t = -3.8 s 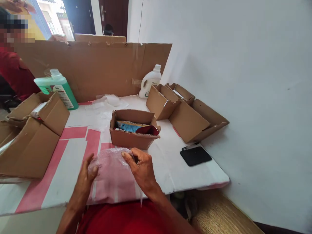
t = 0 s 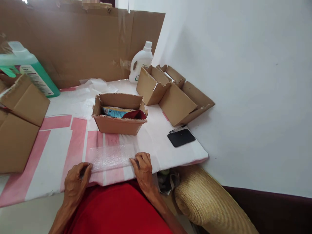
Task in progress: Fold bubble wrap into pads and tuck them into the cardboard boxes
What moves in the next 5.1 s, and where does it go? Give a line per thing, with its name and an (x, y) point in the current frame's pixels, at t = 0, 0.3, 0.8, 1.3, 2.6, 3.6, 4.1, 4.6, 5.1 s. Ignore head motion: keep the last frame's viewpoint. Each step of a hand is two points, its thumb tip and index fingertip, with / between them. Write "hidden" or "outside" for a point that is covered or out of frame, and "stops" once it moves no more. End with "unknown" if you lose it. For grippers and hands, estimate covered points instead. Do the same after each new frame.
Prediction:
left hand: (91, 168)/(89, 167) (91, 175)/(89, 173) (91, 170)/(85, 163) (107, 179)/(112, 169) (99, 185)/(109, 178) (107, 167)/(105, 161) (113, 178)/(115, 167) (109, 174)/(114, 167) (109, 171)/(116, 167)
right hand: (133, 158)/(133, 162) (134, 163)/(133, 166) (134, 160)/(134, 165) (111, 179)/(110, 164) (119, 172)/(119, 170) (125, 169)/(124, 172) (124, 166)/(124, 170) (122, 144)/(121, 146) (118, 146)/(114, 149)

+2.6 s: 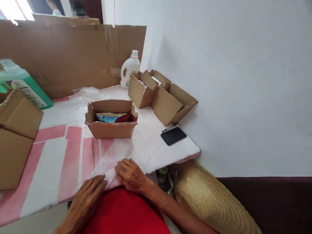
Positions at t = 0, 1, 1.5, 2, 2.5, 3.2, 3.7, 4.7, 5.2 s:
medium bubble wrap sheet: (112, 162) (109, 164) (109, 161) (110, 161) (109, 160) (110, 156) (105, 157) (110, 121) (111, 120)
left hand: (97, 191)/(107, 183) (104, 172)/(102, 167) (110, 183)/(112, 172) (107, 179)/(111, 171) (106, 176)/(113, 172) (106, 147)/(105, 147) (105, 162)/(107, 149) (104, 117)/(109, 119) (113, 116)/(112, 119)
right hand: (116, 176)/(116, 174) (122, 172)/(121, 176) (121, 170)/(121, 174) (118, 148)/(117, 150) (114, 151)/(110, 154) (115, 149)/(112, 145) (112, 157)/(107, 152) (114, 116)/(111, 116) unknown

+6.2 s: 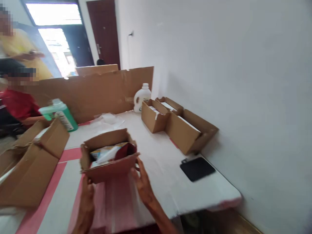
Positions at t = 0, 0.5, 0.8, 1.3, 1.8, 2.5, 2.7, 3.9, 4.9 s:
cardboard box with blue snack bag: (109, 157) (91, 160) (61, 150) (65, 140) stops
cardboard box with white and purple packs: (155, 116) (155, 116) (155, 116) (155, 116) (155, 116) (153, 114) (153, 114) (125, 139) (125, 139)
large bubble wrap sheet: hidden hidden (98, 129) (98, 129) (95, 132) (113, 127) (112, 128) (101, 196) (113, 193)
left hand: (92, 184)/(92, 168) (84, 199)/(70, 186) (76, 174)/(53, 173) (79, 155)/(65, 157) (94, 159)/(79, 155) (108, 142)/(106, 140) (106, 142)/(107, 143) (104, 210)/(106, 212) (107, 202)/(105, 202)
right hand: (136, 169)/(138, 157) (114, 152)/(112, 146) (86, 131)/(80, 133) (80, 124)/(77, 126) (89, 142)/(90, 135) (149, 112)/(151, 107) (149, 111)/(151, 111) (110, 187)/(114, 192) (109, 219)/(108, 211)

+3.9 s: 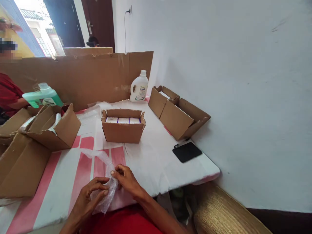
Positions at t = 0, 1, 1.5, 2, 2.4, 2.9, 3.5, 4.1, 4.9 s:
large bubble wrap sheet: (104, 178) (117, 174) (107, 181) (111, 191) (124, 180) (127, 175) (122, 176) (124, 182) (121, 173)
left hand: (106, 190)/(107, 192) (109, 183)/(107, 184) (72, 196)/(72, 190) unknown
right hand: (110, 170)/(114, 175) (111, 197)/(110, 191) (112, 187)/(108, 179) (145, 175)/(137, 173) (138, 188)/(134, 183) (91, 186)/(100, 159) (139, 160)/(144, 147) (159, 196)/(151, 175) (156, 170)/(155, 175)

